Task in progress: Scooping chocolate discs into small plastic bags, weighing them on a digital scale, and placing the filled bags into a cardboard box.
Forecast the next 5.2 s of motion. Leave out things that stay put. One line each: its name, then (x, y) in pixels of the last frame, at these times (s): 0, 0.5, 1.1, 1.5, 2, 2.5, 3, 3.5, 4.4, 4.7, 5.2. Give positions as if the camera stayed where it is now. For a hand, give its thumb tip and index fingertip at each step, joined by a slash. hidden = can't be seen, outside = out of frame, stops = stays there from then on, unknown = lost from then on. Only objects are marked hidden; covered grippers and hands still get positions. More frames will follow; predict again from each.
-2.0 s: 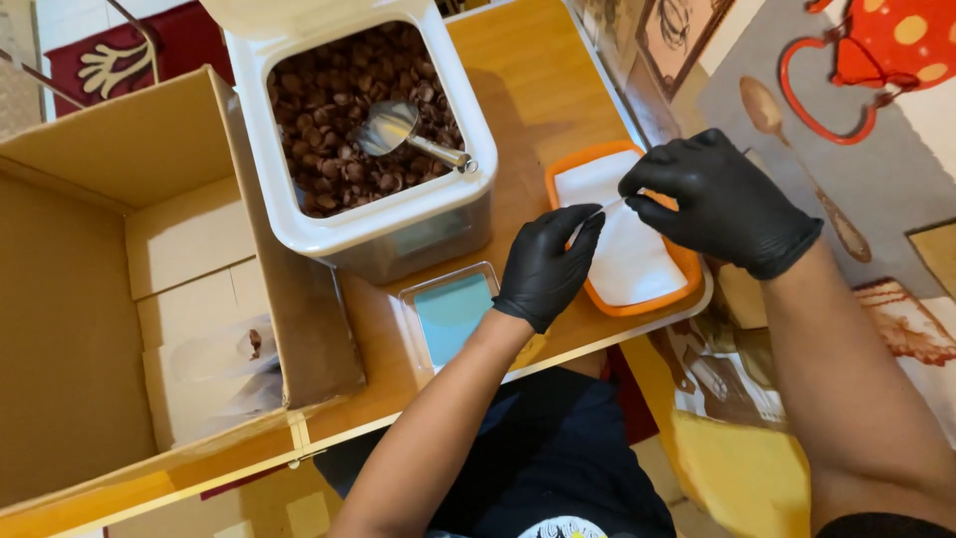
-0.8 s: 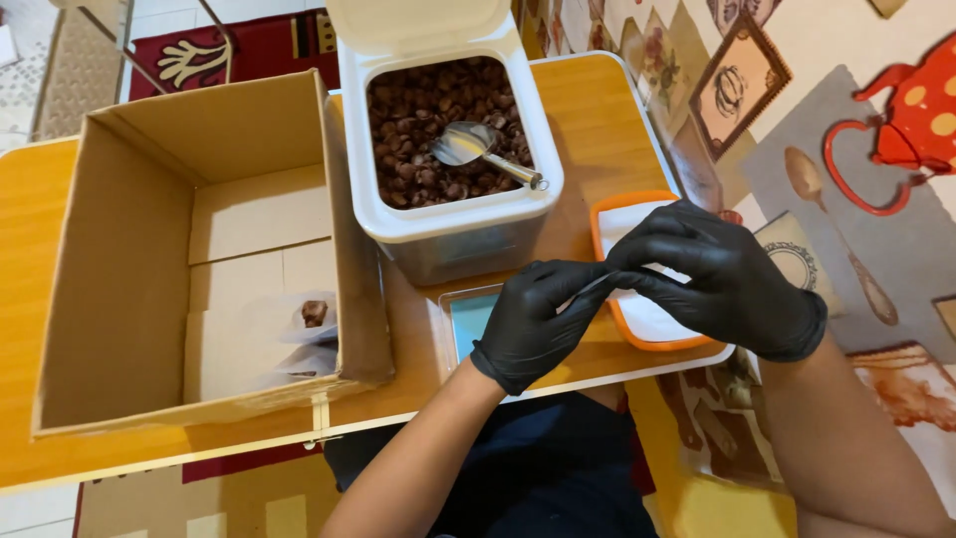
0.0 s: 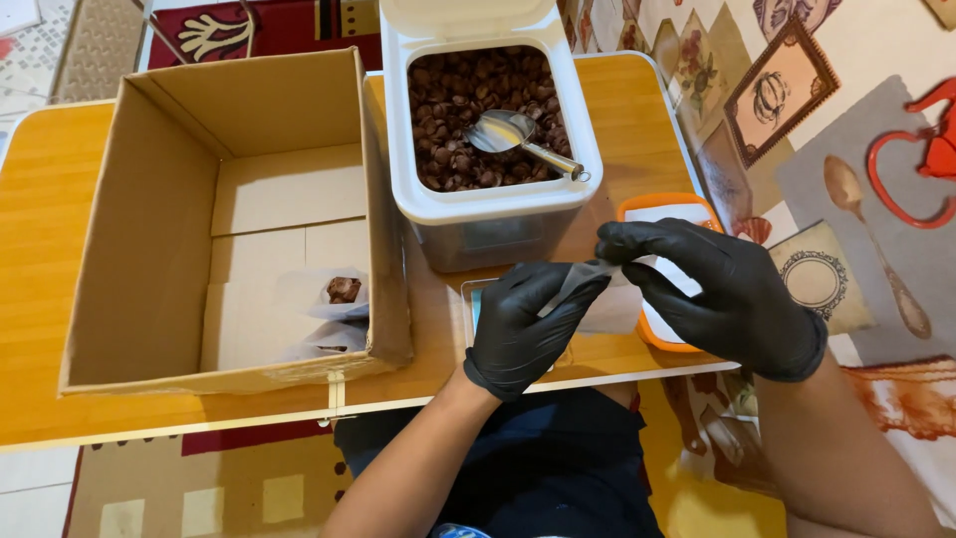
small translucent plastic bag: (596, 290) (569, 290) (552, 303) (549, 299) (550, 284) (566, 287) (531, 258) (446, 169) (426, 128) (436, 147) (430, 152)
left hand: (596, 283)/(594, 279) (563, 294)/(562, 283) (544, 317)/(533, 274) (530, 316)/(537, 296) (496, 304)/(503, 286) (463, 319)/(481, 297) (391, 268)/(406, 256) (422, 292)/(351, 108) (431, 210)/(384, 26) (404, 186)/(401, 71) (414, 207)/(409, 96)
right hand: (633, 275)/(617, 234) (607, 292)/(610, 265) (593, 295)/(587, 283) (578, 310)/(579, 298) (585, 314)/(552, 281) (643, 310)/(595, 281) (600, 290)/(576, 259) (552, 170)/(489, 170) (489, 134)/(430, 140) (531, 102)/(501, 51) (453, 80)/(435, 72)

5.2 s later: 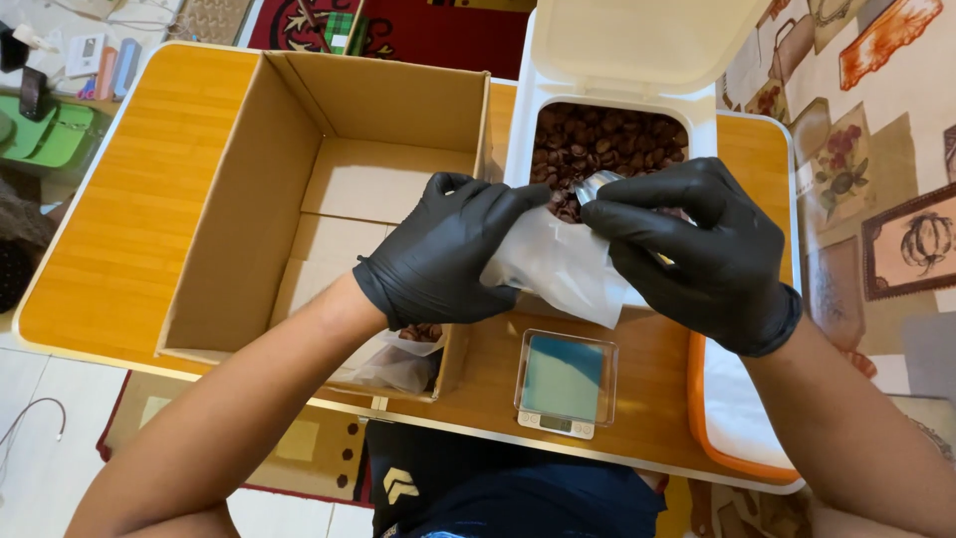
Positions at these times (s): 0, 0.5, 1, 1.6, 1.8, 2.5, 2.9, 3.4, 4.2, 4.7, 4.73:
small translucent plastic bag: (557, 265) (536, 251) (499, 188) (517, 179) (521, 181) (520, 183) (522, 187) (523, 189) (531, 196) (523, 173) (522, 168)
metal scoop: (599, 188) (599, 188) (617, 192) (617, 201) (605, 203) (596, 217) (594, 215) (600, 208) (586, 224) (603, 219) (606, 219)
left hand: (517, 293)/(547, 191) (503, 287)/(535, 176) (479, 239)/(489, 136) (497, 229)/(509, 149) (498, 230)/(508, 150) (496, 234)/(510, 161) (501, 238)/(511, 170) (502, 237)/(510, 171) (510, 242)/(518, 187) (508, 221)/(513, 163) (509, 218)/(511, 160)
right hand: (610, 216)/(598, 213) (634, 192)/(630, 156) (694, 209)/(672, 194) (672, 207)/(652, 191) (654, 210)/(640, 198) (639, 235)/(626, 209) (634, 235)/(622, 206) (638, 229)/(623, 199) (618, 226)/(599, 208) (658, 230)/(637, 211) (662, 233)/(640, 210)

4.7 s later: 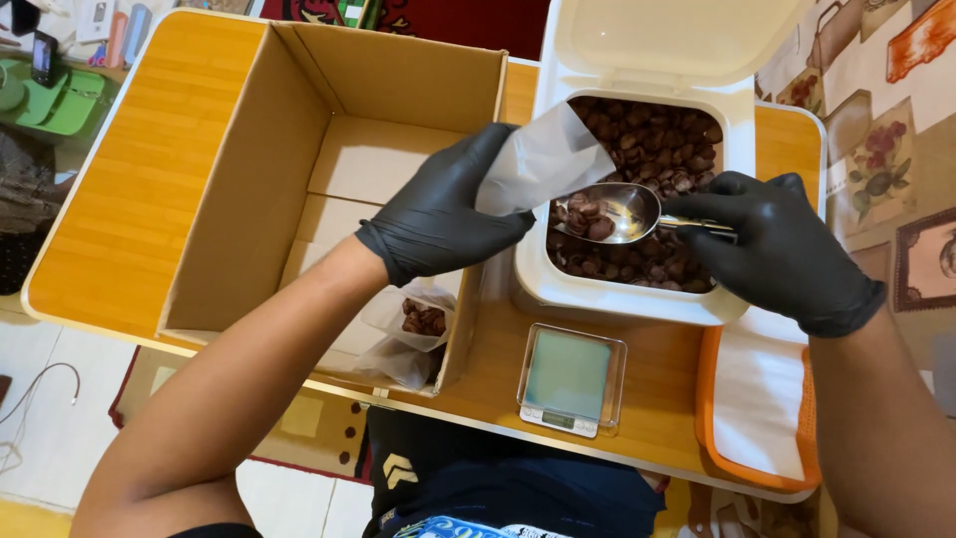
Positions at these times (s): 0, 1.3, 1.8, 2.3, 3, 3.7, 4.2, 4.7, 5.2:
small translucent plastic bag: (544, 161) (569, 231) (591, 197) (602, 171) (589, 189) (553, 170) (552, 145) (564, 145) (571, 152)
metal scoop: (627, 215) (675, 214) (675, 180) (603, 162) (597, 180) (633, 153) (660, 149) (654, 129) (652, 161)
left hand: (527, 215)/(532, 152) (535, 269)/(557, 200) (568, 244)/(570, 180) (609, 224)/(611, 134) (623, 228)/(628, 146) (530, 235)/(535, 127) (534, 208)/(519, 107) (537, 209)/(539, 115) (538, 215)/(553, 121)
right hand: (689, 235)/(667, 209) (750, 229)/(716, 192) (759, 187)/(724, 149) (681, 156)/(652, 164) (644, 180)/(642, 193) (742, 141)/(702, 130) (724, 143)/(709, 150) (704, 154)/(672, 146) (698, 184)/(675, 178)

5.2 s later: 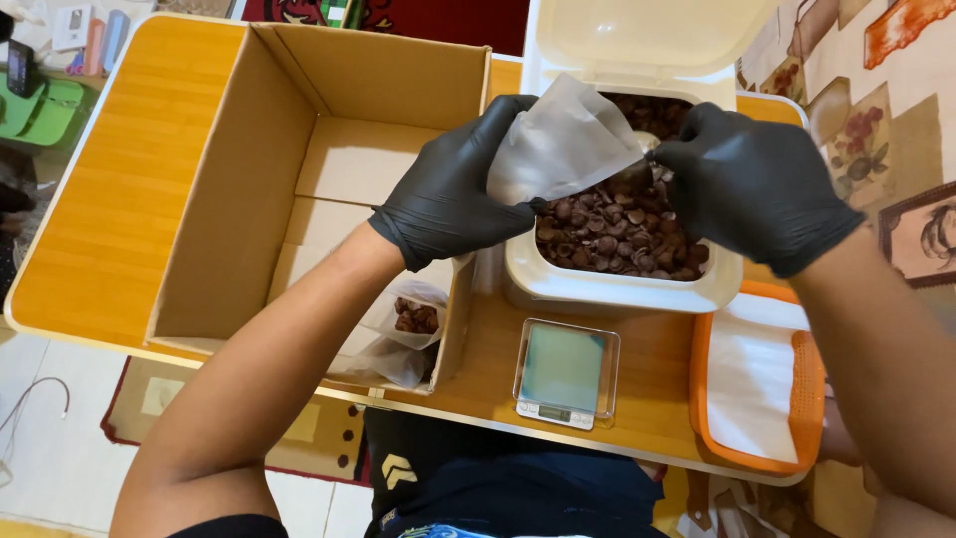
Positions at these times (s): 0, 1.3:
left hand: (530, 207)/(541, 112) (529, 212)/(534, 131)

